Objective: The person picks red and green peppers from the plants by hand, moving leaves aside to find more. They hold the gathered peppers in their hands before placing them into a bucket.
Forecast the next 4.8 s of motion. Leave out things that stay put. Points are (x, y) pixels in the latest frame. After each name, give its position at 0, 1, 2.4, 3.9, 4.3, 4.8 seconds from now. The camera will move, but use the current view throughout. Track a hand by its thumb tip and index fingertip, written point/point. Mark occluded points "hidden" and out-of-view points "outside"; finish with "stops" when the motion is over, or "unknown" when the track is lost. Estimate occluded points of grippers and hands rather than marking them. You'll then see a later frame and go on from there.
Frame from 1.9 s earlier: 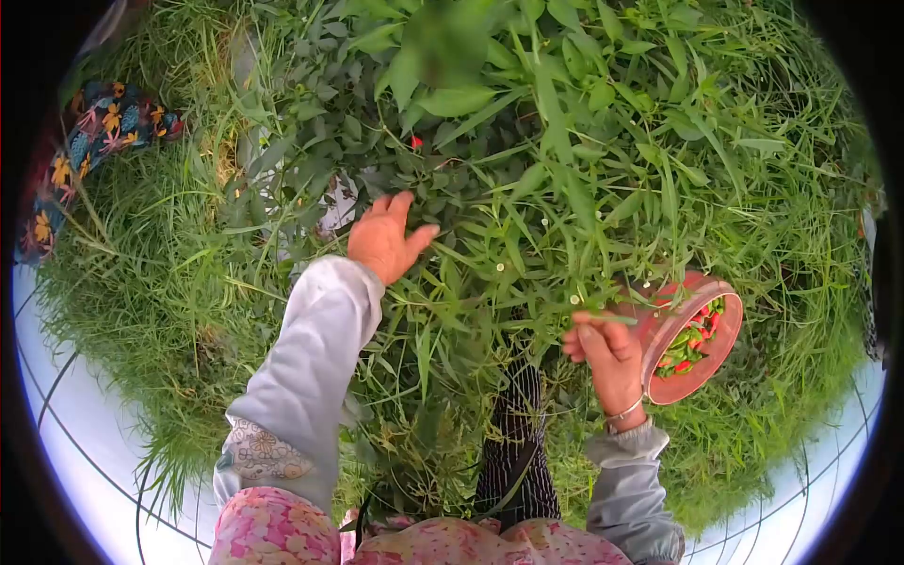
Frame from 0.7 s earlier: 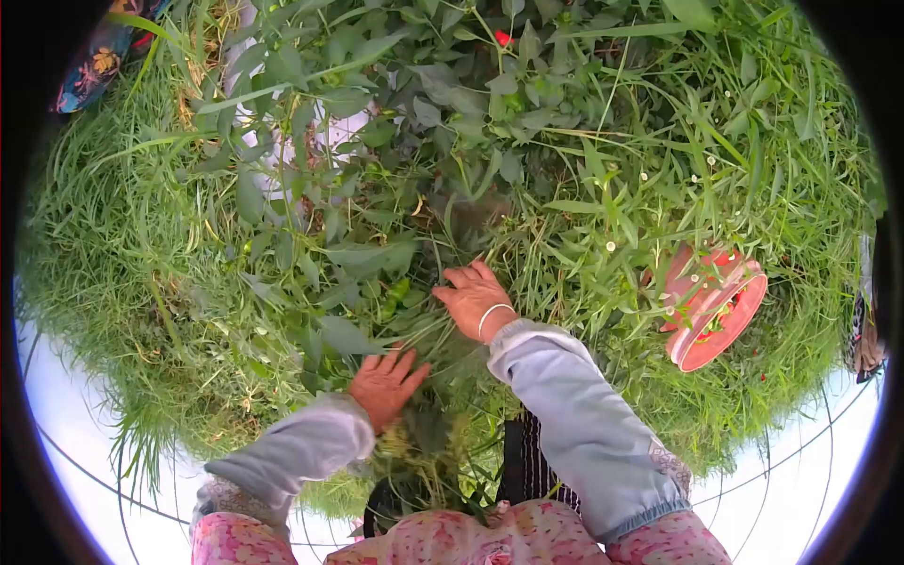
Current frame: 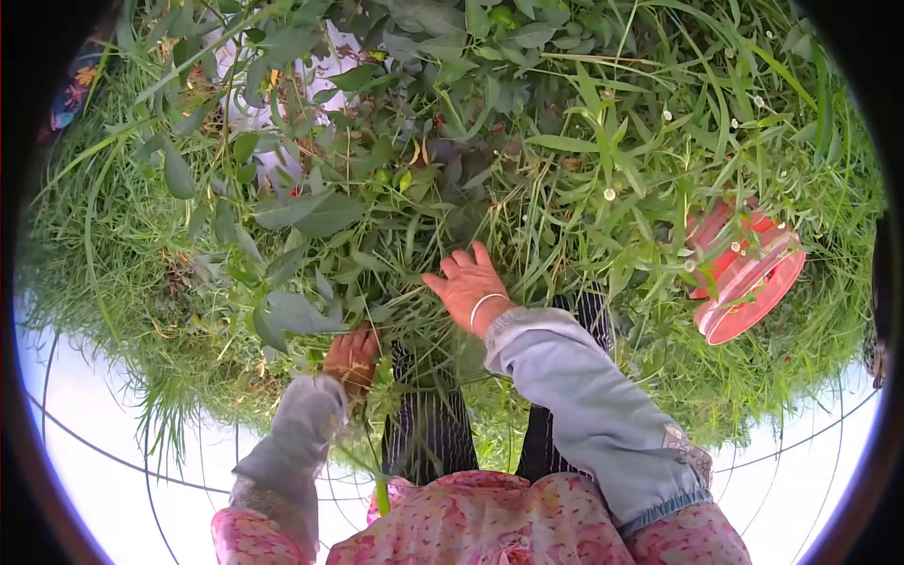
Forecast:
bunch of green peppers: hidden hidden (395, 227) (386, 215) (382, 212) (388, 206)
left hand: (370, 359)/(375, 329) (343, 245)/(333, 234) (375, 261)/(373, 226) (218, 100)/(227, 98) (277, 86)/(285, 81) (277, 26)/(276, 21)
right hand: (453, 289)/(432, 277) (436, 305)/(414, 285) (386, 238)/(389, 216) (369, 225)/(355, 207) (365, 223)/(349, 201) (368, 215)/(353, 198)

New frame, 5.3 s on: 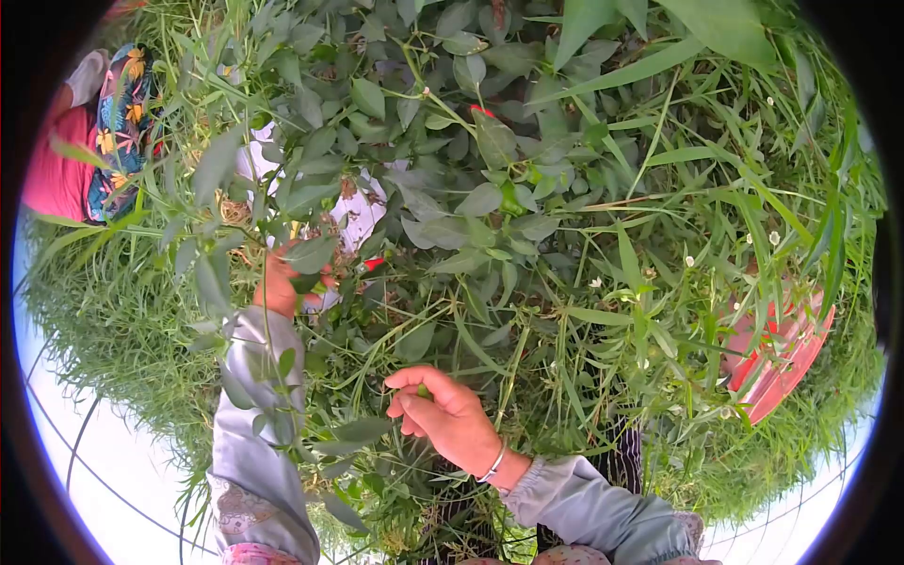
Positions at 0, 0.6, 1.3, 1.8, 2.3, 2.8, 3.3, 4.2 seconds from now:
bunch of green peppers: (422, 391) (424, 387) (425, 382) (444, 390) (457, 395) (468, 400) (449, 410) (426, 434)
left hand: (311, 251)/(312, 238) (346, 214)/(340, 199) (316, 252)/(315, 240) (426, 418)/(437, 378) (524, 420)/(491, 361) (486, 417)/(448, 361) (375, 304)/(379, 293) (343, 364)/(335, 356)
right hand: (407, 401)/(392, 384) (408, 396)/(396, 378) (408, 390)/(396, 373) (456, 355)/(437, 330) (505, 348)/(448, 341) (468, 367)/(441, 349) (444, 379)/(427, 372) (402, 431)/(396, 421)

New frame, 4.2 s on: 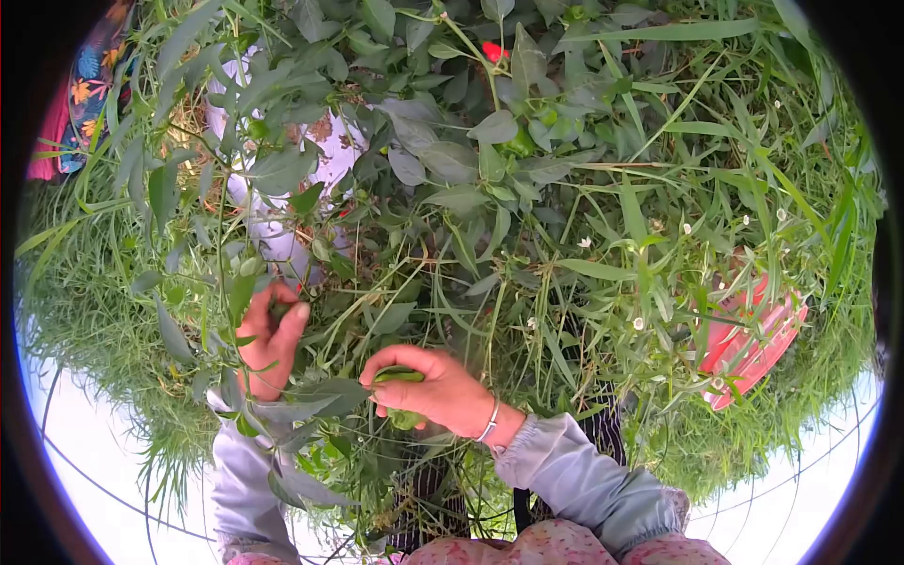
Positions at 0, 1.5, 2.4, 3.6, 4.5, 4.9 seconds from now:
bunch of green peppers: (401, 395) (399, 386) (400, 391) (410, 390) (628, 334) (661, 270)
left hand: (307, 314)/(298, 305) (344, 372)/(351, 363) (354, 367)/(358, 346) (503, 109)/(507, 124) (552, 157)/(505, 153) (477, 245)/(499, 209)
right hand: (374, 391)/(367, 381) (375, 378)/(369, 350) (377, 392)/(376, 361) (388, 382)/(378, 366) (617, 308)/(605, 279) (654, 232)/(649, 200)

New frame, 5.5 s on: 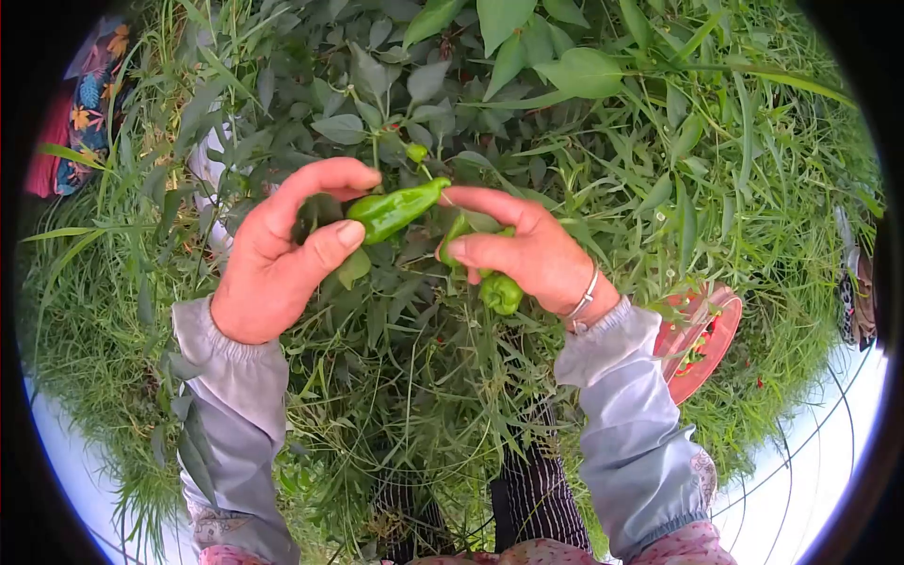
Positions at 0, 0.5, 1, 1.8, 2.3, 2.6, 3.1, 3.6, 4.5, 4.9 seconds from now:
bunch of green peppers: (483, 268) (455, 300) (419, 284) (507, 417) (537, 402) (546, 408) (563, 401) (582, 406) (707, 408) hidden
long green pepper: (394, 210) (284, 302) (301, 307) (376, 367) (471, 367) (488, 365) (503, 392) (538, 343) (637, 353) hidden
left hand: (356, 236)/(365, 192) (311, 315)/(302, 291) (329, 326)/(318, 299) (390, 392)/(391, 366) (493, 392)/(493, 364) (505, 384)/(505, 372) (512, 350)/(519, 358) (554, 364)/(554, 352) (643, 368)/(645, 337) (713, 400)/(725, 368)
right hand: (458, 251)/(442, 199) (430, 286)/(421, 241) (423, 271)/(396, 245) (526, 425)/(504, 377) (542, 414)/(533, 365) (538, 426)/(537, 383) (542, 417)/(554, 384) (565, 417)/(580, 387) (717, 405)/(714, 385) (723, 389)/(719, 378)

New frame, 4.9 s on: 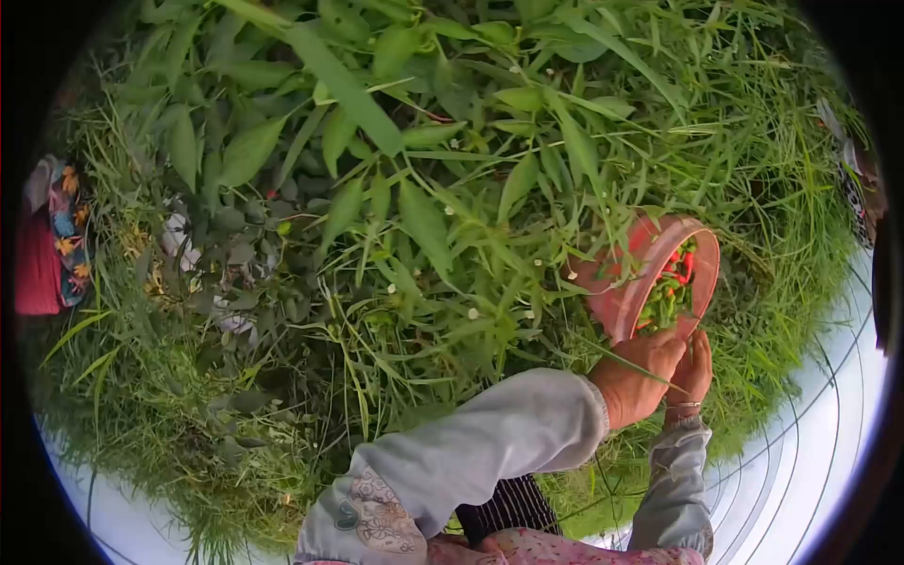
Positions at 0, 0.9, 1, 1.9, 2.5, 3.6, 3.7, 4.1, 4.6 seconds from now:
left hand: (655, 374)/(667, 332) (202, 310)/(203, 303) (191, 309)/(194, 300) (193, 297)/(205, 276) (203, 313)/(206, 298) (294, 218)/(293, 203) (286, 221)/(288, 205) (201, 251)/(204, 238) (200, 261)/(204, 248)
right hand: (702, 342)/(700, 327) (389, 273)/(382, 258) (405, 278)/(389, 263) (312, 333)/(307, 330) (221, 344)/(222, 328) (294, 387)/(288, 373) (299, 376)/(293, 361) (337, 311)/(327, 301) (272, 260)/(265, 253)

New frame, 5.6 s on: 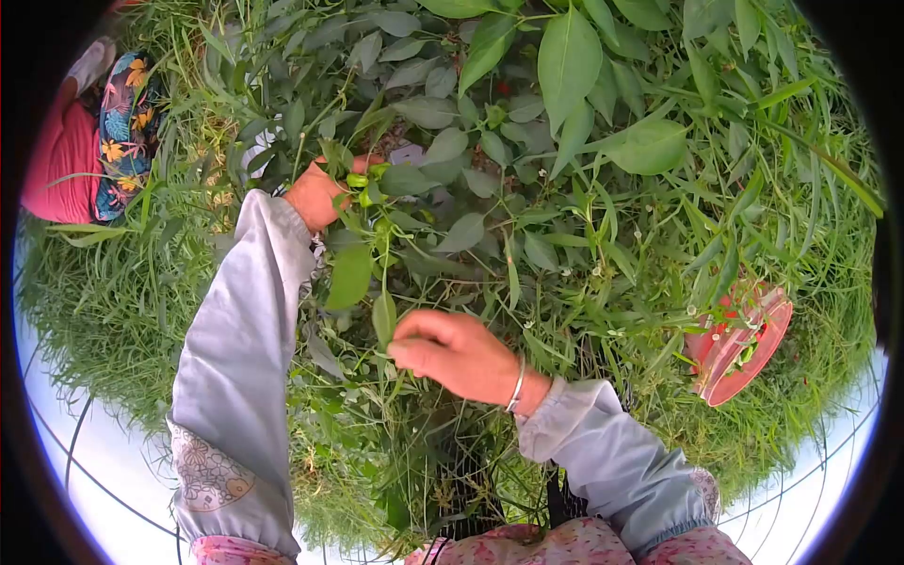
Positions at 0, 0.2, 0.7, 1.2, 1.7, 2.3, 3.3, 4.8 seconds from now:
leafy pepper branch: (367, 195) (347, 189) (351, 192) (388, 230) (324, 201) (334, 199) hidden hidden
small handful of green peppers: hidden hidden hidden (402, 336) (426, 327) hidden (545, 182) hidden
left hand: (369, 192)/(381, 172) (346, 186)/(360, 166) (353, 192)/(360, 176) (382, 233)/(393, 220) (314, 196)/(333, 168) (327, 197)/(343, 170) (377, 247)/(382, 237) (480, 380)/(488, 360)
right hand: (398, 341)/(408, 346) (423, 262)/(419, 246) (367, 249)/(382, 209) (379, 310)/(373, 308) (412, 297)/(407, 306) (379, 218)/(376, 203) (535, 151)/(539, 163) (528, 336)/(528, 328)

